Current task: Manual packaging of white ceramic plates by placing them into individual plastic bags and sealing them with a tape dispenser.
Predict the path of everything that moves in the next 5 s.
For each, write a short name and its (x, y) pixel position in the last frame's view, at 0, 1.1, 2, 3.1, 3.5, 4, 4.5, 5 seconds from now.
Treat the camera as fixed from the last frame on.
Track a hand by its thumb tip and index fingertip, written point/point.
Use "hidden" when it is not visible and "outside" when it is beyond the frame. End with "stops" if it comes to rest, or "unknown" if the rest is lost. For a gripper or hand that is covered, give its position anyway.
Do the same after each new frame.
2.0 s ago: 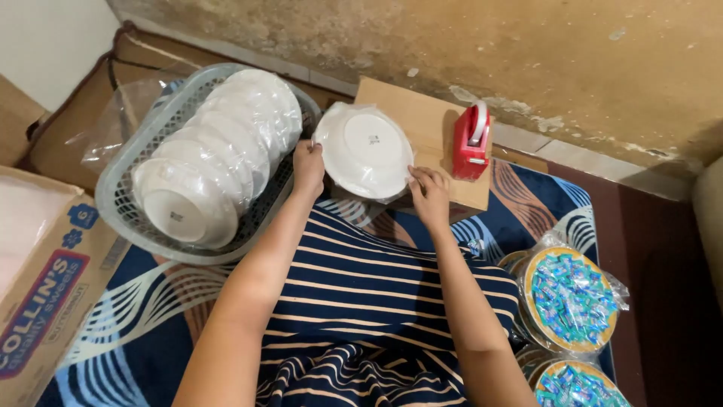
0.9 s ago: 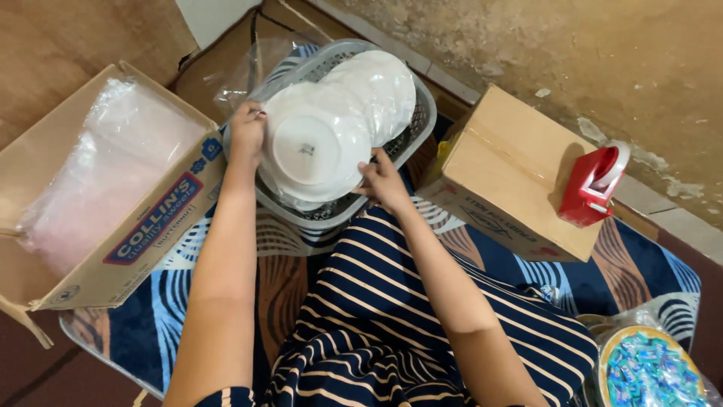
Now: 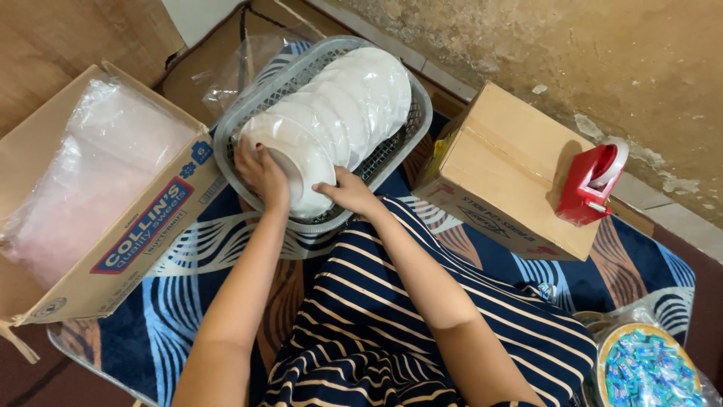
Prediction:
white plate wrapped in plastic: (287, 162) (294, 184) (294, 184) (294, 184) (294, 184) (279, 186) stops
left hand: (261, 144)/(246, 136) (258, 119)/(261, 101) (289, 122)/(282, 123) (292, 135)/(277, 110) (292, 134)/(280, 107) (277, 121)/(274, 105) (270, 120)/(269, 121) (276, 113)/(267, 114)
right hand: (315, 186)/(324, 174) (335, 155)/(332, 153) (329, 154)/(337, 149) (326, 149)/(339, 133) (329, 148)/(340, 143) (293, 184)/(301, 166) (275, 161)/(280, 141) (359, 145)/(377, 125)

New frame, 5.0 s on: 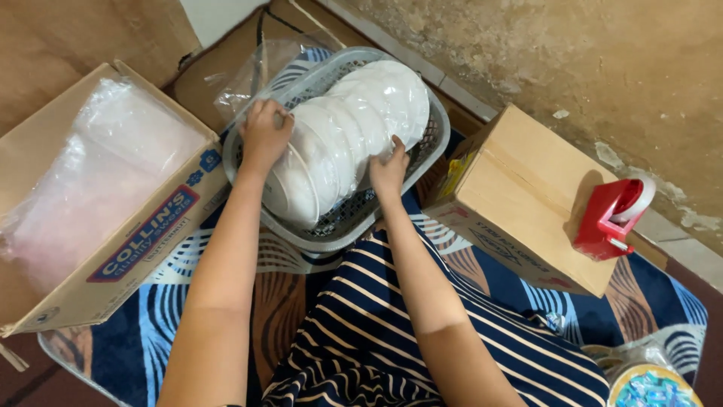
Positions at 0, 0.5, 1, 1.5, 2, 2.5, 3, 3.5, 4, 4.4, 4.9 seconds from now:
white plate wrapped in plastic: (287, 187) (267, 175) stops
left hand: (293, 119)/(283, 118) (347, 131)/(362, 120) (350, 122)/(346, 118) (365, 129)/(370, 110) (365, 122)/(365, 99) (378, 139)/(388, 120) (572, 263)/(596, 261) outside outside outside outside
right hand: (374, 157)/(394, 138) (383, 152)/(387, 141) (371, 144)/(372, 129) (377, 145)/(388, 127) (368, 156)/(381, 117) (434, 205)/(444, 176) outside outside outside outside outside

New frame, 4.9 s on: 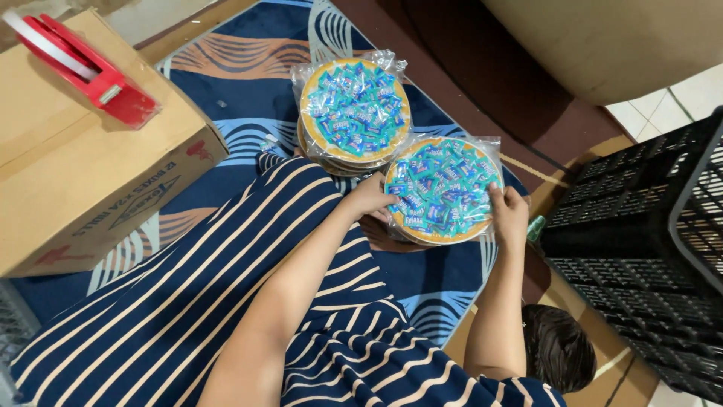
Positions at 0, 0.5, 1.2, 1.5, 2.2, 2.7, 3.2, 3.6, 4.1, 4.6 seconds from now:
bagged plate of blue candies: (444, 189) (437, 176) (89, 207) outside outside outside outside outside outside outside
red tape dispenser: (90, 72) (90, 72) (90, 72) (90, 72) (90, 72) (63, 99) (75, 86) (60, 88) stops
left hand: (396, 198)/(388, 183) (374, 166)/(374, 167) (32, 222)/(5, 199) outside (80, 237)/(41, 199) (82, 235)/(49, 199) (83, 236)/(49, 199) (80, 238)/(48, 203) (121, 274)/(58, 212) (18, 245)/outside
right hand: (490, 185)/(489, 201) (499, 175)/(502, 192) (200, 161)/(223, 180) (96, 194)/(132, 209) (98, 184)/(127, 184) (89, 149)/(90, 108) (98, 132)/(103, 90) (140, 153)/(149, 130) (129, 181)/(132, 175) (131, 171)/(110, 166)

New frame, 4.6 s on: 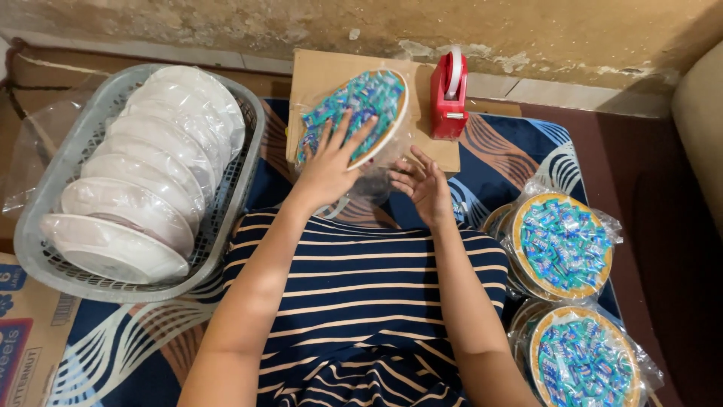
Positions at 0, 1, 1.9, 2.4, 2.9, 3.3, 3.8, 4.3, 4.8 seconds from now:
bagged plate of blue candies: (354, 121) (333, 127) (336, 123) (347, 112) (348, 107) (360, 111) stops
left hand: (372, 158)/(374, 117) (320, 137)/(288, 137) (306, 144)/(285, 123) (323, 130)/(303, 111) (313, 130)/(304, 123) (314, 150)/(319, 134) (351, 187)/(355, 156) (371, 162)/(377, 160) (356, 174)/(362, 146)
right hand: (437, 162)/(414, 148) (406, 169)/(399, 161) (385, 135)/(385, 117) (385, 130)/(393, 105) (379, 161)/(386, 139) (403, 150)/(414, 148) (426, 178)/(421, 174) (372, 199)/(365, 185) (359, 210)/(361, 190)

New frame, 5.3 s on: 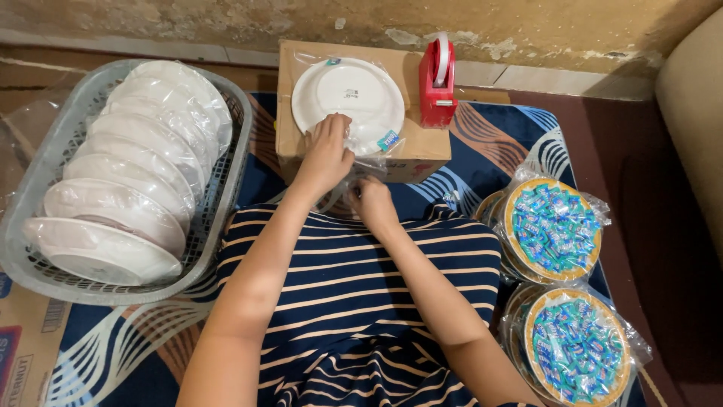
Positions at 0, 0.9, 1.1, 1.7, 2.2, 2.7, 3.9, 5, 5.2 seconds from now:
left hand: (343, 149)/(350, 127) (351, 159)/(350, 135) (347, 150)/(349, 139) (342, 151)/(354, 126) (341, 160)/(336, 157) (354, 162)/(347, 136) (357, 153)/(343, 131) (311, 105)/(300, 95) (311, 105)/(300, 94)
right hand: (351, 195)/(353, 191) (375, 152)/(375, 140) (387, 156)/(382, 147) (388, 158)/(382, 158) (394, 162)/(386, 154) (404, 166)/(397, 162) (390, 146)/(396, 139) (390, 159)/(393, 150) (374, 155)/(388, 136)

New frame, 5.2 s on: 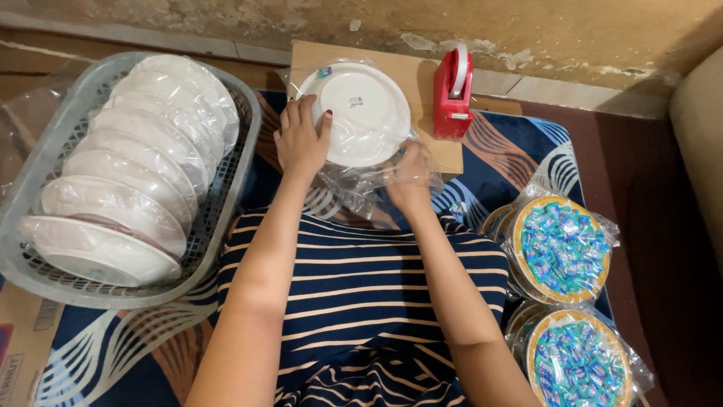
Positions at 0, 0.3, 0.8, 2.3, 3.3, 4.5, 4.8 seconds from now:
left hand: (327, 111)/(315, 99) (328, 110)/(317, 98) (329, 109)/(319, 96) (316, 87)/(328, 75) (302, 108)/(304, 94) (310, 88)/(317, 78) (308, 86)/(311, 85)
right hand: (387, 164)/(403, 146) (399, 155)/(409, 145) (410, 153)/(431, 142) (332, 127)/(339, 94) (334, 134)/(342, 105) (344, 145)/(351, 115) (339, 146)/(347, 118)

